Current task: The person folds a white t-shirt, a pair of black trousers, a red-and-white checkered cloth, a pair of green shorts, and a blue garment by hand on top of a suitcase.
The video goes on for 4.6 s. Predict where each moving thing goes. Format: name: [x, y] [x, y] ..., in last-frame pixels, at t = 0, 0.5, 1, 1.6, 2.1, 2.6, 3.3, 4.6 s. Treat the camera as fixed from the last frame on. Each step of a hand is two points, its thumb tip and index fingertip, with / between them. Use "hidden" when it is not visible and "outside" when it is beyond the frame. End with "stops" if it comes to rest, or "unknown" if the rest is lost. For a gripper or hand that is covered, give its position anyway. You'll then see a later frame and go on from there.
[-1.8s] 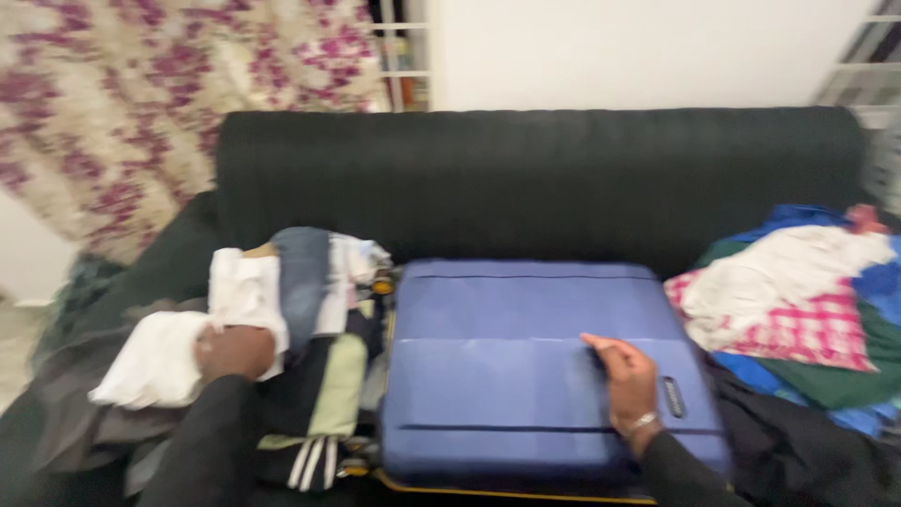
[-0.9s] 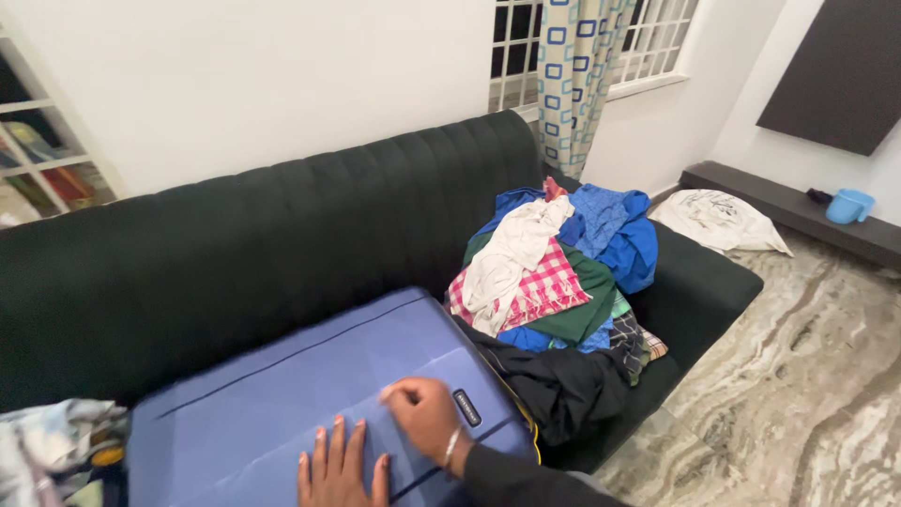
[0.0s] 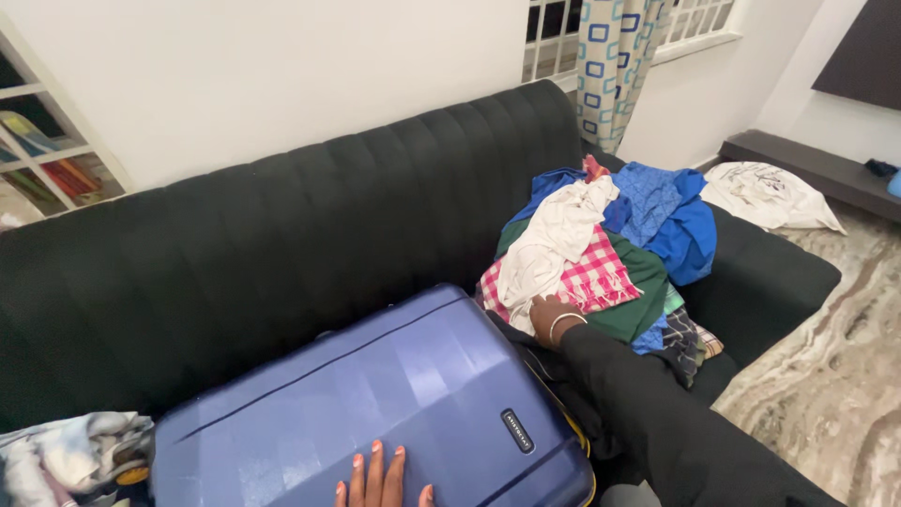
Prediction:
white sleeveless t-shirt: [552, 246] [557, 239] [517, 358] outside outside outside outside outside
left hand: [424, 488]/[397, 451] [418, 491]/[391, 446] outside/[395, 460] outside outside outside outside outside
right hand: [542, 332]/[541, 320] [561, 297]/[561, 296] [456, 482]/[442, 462] outside outside outside [632, 488]/[620, 472] [394, 491]/[390, 423]

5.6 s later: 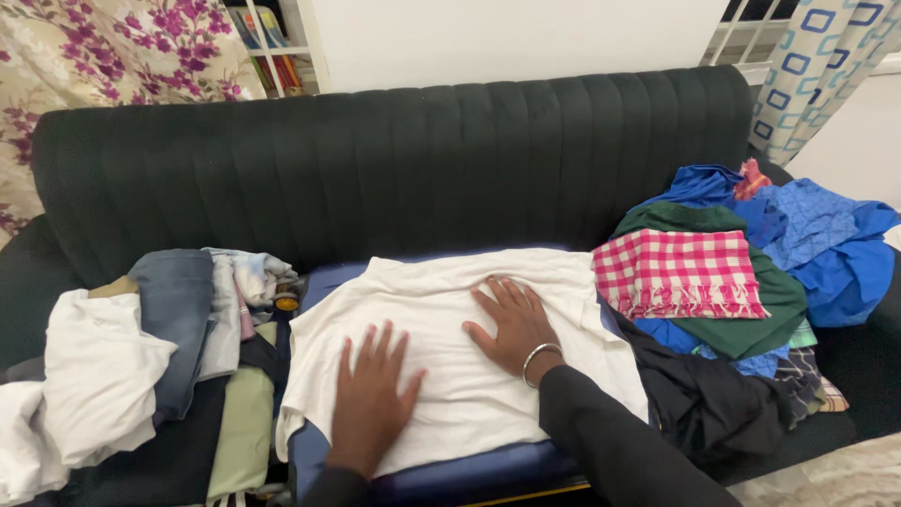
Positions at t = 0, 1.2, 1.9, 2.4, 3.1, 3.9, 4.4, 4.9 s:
white sleeveless t-shirt: [453, 359] [471, 379] [467, 381] [467, 358] [460, 350] [461, 358] [469, 358] [469, 369]
left hand: [421, 377]/[401, 334] outside/[395, 463] outside/[409, 467] [337, 454]/[342, 437] [434, 415]/[400, 363] [440, 434]/[408, 376] [443, 428]/[413, 371] [412, 333]/[408, 301]
right hand: [469, 327]/[477, 291] [624, 477]/[610, 450] [647, 475]/[628, 446] [666, 425]/[657, 410] [509, 409]/[512, 359] [569, 276]/[562, 254] [566, 268]/[565, 260] [582, 319]/[574, 302]

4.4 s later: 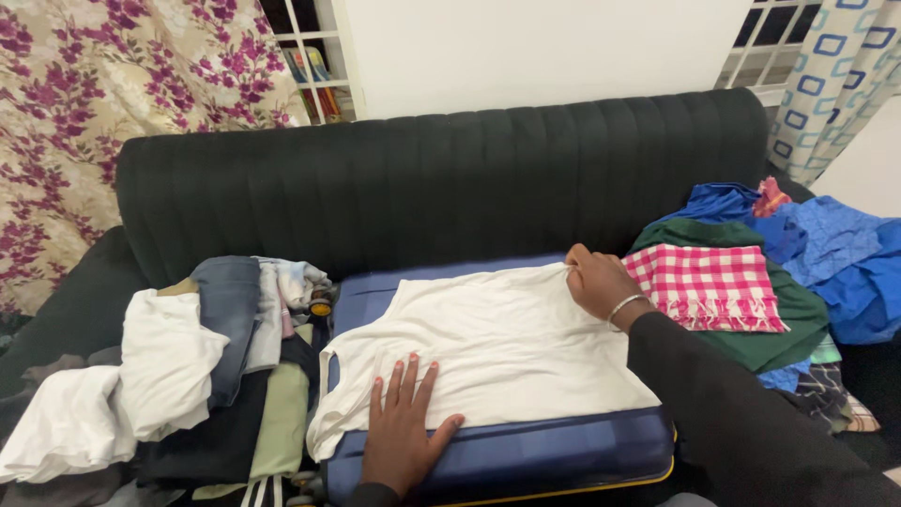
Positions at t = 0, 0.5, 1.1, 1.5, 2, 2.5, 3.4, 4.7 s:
white sleeveless t-shirt: [481, 352] [481, 360] [488, 362] [484, 372] [477, 380] [491, 379] [481, 374] [472, 379]
left hand: [457, 413]/[431, 361] [430, 327]/[427, 297] [422, 300]/[427, 282] [393, 347]/[394, 331] [419, 436]/[404, 430] [505, 398]/[489, 350] [602, 372]/[588, 337] [549, 336]/[540, 320]
right hand: [572, 271]/[571, 265] [585, 316]/[577, 300] [611, 313]/[598, 300] [638, 335]/[618, 319] [642, 381]/[624, 362] [520, 385]/[523, 342] [625, 344]/[608, 335] [593, 338]/[604, 330]

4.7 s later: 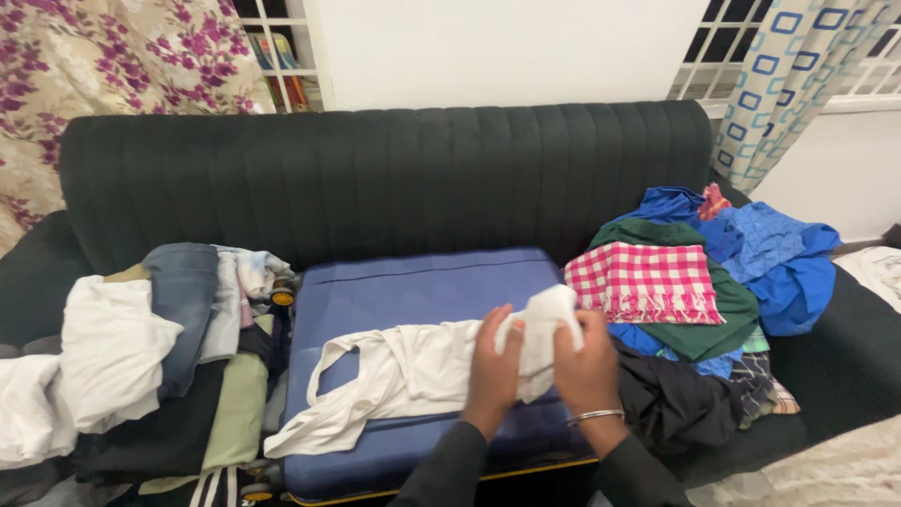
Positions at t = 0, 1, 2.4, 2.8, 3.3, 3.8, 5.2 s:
white sleeveless t-shirt: [443, 366] [449, 361] [435, 355] [449, 372] [262, 362] outside hidden
left hand: [517, 324]/[510, 310] [463, 353]/[450, 334] [441, 369]/[392, 336] [446, 381]/[426, 355] [256, 333]/[242, 322] outside [287, 371]/[282, 353]
right hand: [559, 326]/[569, 319] [511, 357]/[523, 360] [458, 381]/[459, 339] [504, 350]/[515, 330] [502, 354]/[511, 341] [499, 355]/[509, 340] [497, 349]/[507, 336]

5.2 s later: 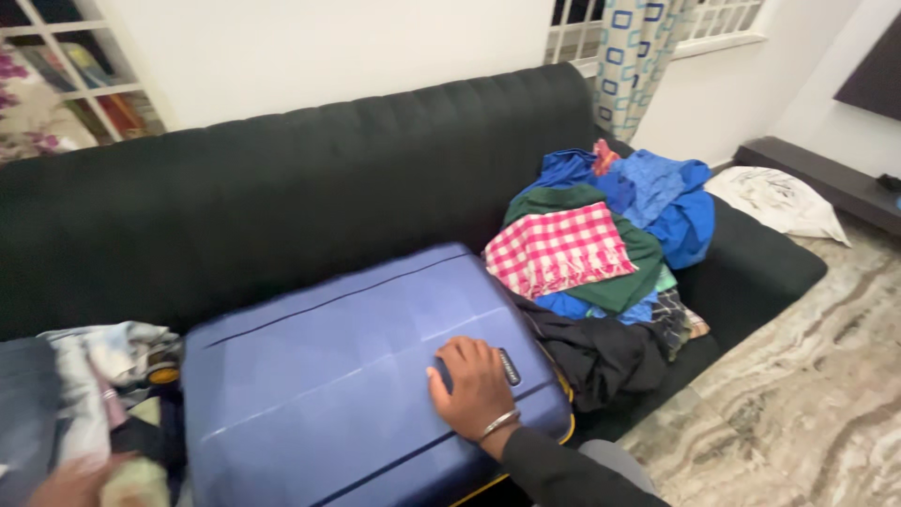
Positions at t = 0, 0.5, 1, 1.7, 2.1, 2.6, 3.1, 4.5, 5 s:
black trousers: [598, 355] [598, 355] [604, 343] [554, 215] [366, 428] [382, 383] [321, 420] [326, 399] [341, 399]
left hand: [182, 464]/[170, 444] [402, 403]/[384, 366] [405, 404]/[387, 367] [522, 441]/[457, 355] [312, 388]/[331, 392] [304, 372]/[306, 384] [122, 316]/[103, 317] [318, 400]/[272, 369] [315, 400]/[276, 369]
right hand: [432, 374]/[440, 357] [461, 365]/[465, 356] [582, 355]/[585, 346] outside/[613, 12] [417, 385]/[395, 319] [495, 321]/[488, 311] [533, 355]/[518, 356] [570, 201]/[567, 198] [562, 297]/[579, 299]

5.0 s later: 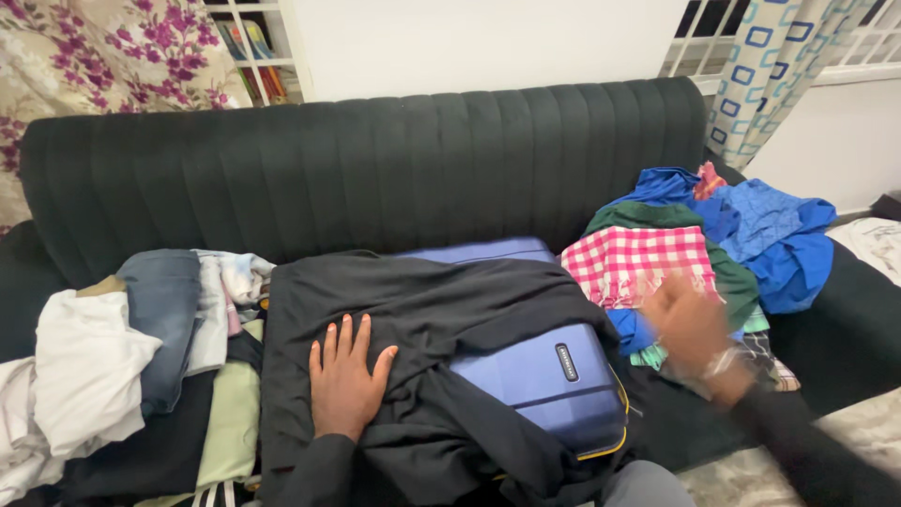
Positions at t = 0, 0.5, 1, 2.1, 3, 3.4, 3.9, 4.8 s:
black trousers: [415, 352] [426, 362] [440, 362] [430, 369] [450, 403] [466, 359] [456, 354] [445, 356]
left hand: [390, 351]/[361, 317] [406, 380]/[367, 341] [397, 356]/[357, 324] [311, 474]/[318, 447] [219, 453]/[208, 452] [258, 314]/[235, 319] [409, 366]/[381, 326] [396, 369]/[373, 326]
right hand: [639, 300]/[657, 305] [574, 410]/[575, 426] [707, 343]/[692, 316] [568, 444]/[549, 423] [734, 373]/[715, 353] [721, 234]/[722, 219] [479, 345]/[485, 312] [459, 362]/[478, 309]

